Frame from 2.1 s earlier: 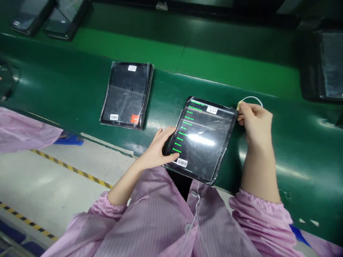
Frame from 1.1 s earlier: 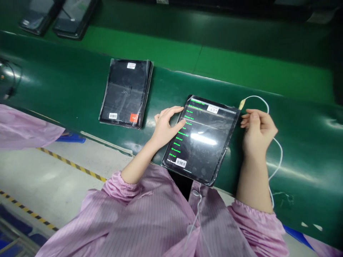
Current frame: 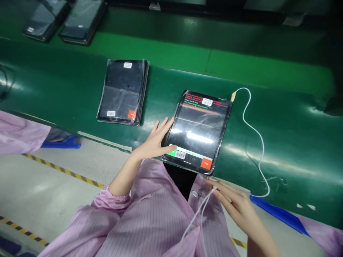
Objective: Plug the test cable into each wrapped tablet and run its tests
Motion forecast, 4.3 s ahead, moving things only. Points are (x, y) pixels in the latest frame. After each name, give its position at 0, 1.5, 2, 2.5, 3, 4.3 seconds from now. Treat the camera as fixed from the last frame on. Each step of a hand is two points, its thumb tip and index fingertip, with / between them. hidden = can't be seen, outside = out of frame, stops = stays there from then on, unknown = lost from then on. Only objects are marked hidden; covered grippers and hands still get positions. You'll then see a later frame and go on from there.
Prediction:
white earphone test cable with yellow plug: (260, 166) (260, 160) (257, 167) (253, 174) (248, 172) (248, 170)
right hand: (213, 191)/(200, 184) (226, 238)/(209, 214) (206, 198)/(194, 190) (233, 150)/(223, 149) (224, 90)/(231, 99) (220, 95)/(229, 101)

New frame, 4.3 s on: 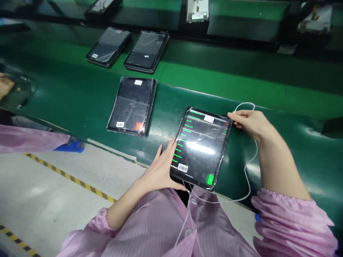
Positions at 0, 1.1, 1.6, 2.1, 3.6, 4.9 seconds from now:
white earphone test cable with yellow plug: (249, 187) (253, 147) (253, 147) (252, 148) (248, 188) (239, 194)
plastic-wrapped black tablet: (201, 148) (229, 110) (280, 49) (313, 55) stops
plastic-wrapped black tablet: (147, 51) (147, 51) (147, 51) (173, 44) (189, 140) (193, 139)
left hand: (186, 191)/(175, 138) (206, 142)/(197, 106) (240, 77)/(221, 59) (158, 58)/(157, 62) (174, 158)/(166, 140) (188, 166)/(172, 132)
right hand: (221, 112)/(230, 118) (308, 129)/(307, 133) unknown

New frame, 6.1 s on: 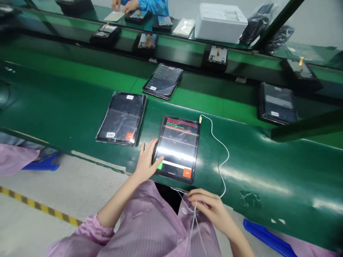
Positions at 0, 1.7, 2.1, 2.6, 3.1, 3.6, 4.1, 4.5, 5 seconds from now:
white earphone test cable with yellow plug: (222, 182) (207, 174) (209, 177) (208, 175) (207, 177) (208, 179) (205, 178) (201, 170) (196, 166)
plastic-wrapped black tablet: (178, 148) (178, 148) (178, 148) (178, 148) (178, 148) (178, 148) (178, 148) (177, 150) (180, 108)
plastic-wrapped black tablet: (163, 81) (163, 81) (163, 81) (163, 81) (163, 81) (163, 81) (163, 81) (163, 81) (222, 90)
left hand: (162, 156)/(158, 139) (160, 155)/(157, 139) (162, 168)/(155, 146) (165, 171)/(156, 148) (163, 168)/(157, 147) (157, 163)/(158, 147) (173, 181)/(157, 146) (170, 177)/(155, 147) (177, 131)/(163, 106)
right hand: (191, 202)/(185, 202) (188, 214)/(174, 208) (200, 116)/(201, 124) (194, 120)/(198, 123) (194, 121)/(199, 124) (194, 120)/(200, 123) (194, 119)/(197, 121) (218, 112)/(219, 113) (223, 101)/(218, 105)

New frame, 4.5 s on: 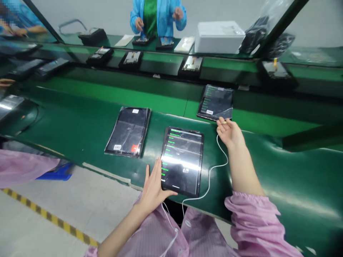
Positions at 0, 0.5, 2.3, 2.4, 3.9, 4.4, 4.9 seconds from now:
white earphone test cable with yellow plug: (209, 182) (204, 177) hidden (225, 244) (218, 216) (223, 219) (239, 195)
plastic-wrapped black tablet: (182, 161) (183, 119) (252, 113) stops
plastic-wrapped black tablet: (216, 103) (224, 101) (182, 165) (182, 165) (184, 165) stops
left hand: (176, 189)/(160, 159) (182, 141)/(166, 118) (156, 163)/(159, 155) (160, 161)/(163, 151) (182, 203)/(159, 165) (183, 201)/(160, 164) (182, 199)/(163, 165)
right hand: (222, 121)/(224, 122) (227, 110)/(222, 113) unknown

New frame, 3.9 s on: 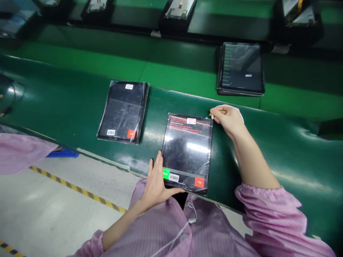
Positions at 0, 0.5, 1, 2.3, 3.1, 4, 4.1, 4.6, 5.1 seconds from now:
white earphone test cable with yellow plug: (222, 206) (228, 209) (254, 193) (244, 187) (233, 216) (231, 205) (231, 205) (231, 204) (234, 203)
left hand: (184, 188)/(160, 153) (185, 187)/(161, 152) (184, 186)/(164, 153) (183, 185)/(164, 154) (168, 170)/(160, 149) (165, 168)/(162, 151) (165, 168)/(162, 151) (164, 167)/(162, 151) (186, 189)/(162, 149)
right hand: (208, 111)/(212, 112) (209, 111)/(214, 111) (191, 241)/(185, 245) outside/(204, 256) (215, 121)/(216, 128) (203, 113)/(214, 119) (205, 113)/(214, 119) (207, 114)/(214, 118) (211, 114)/(212, 118)

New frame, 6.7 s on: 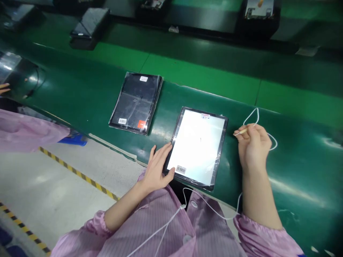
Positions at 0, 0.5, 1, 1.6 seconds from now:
left hand: (174, 167)/(172, 145) (170, 150)/(176, 139) (169, 149)/(170, 138) (180, 156)/(172, 136)

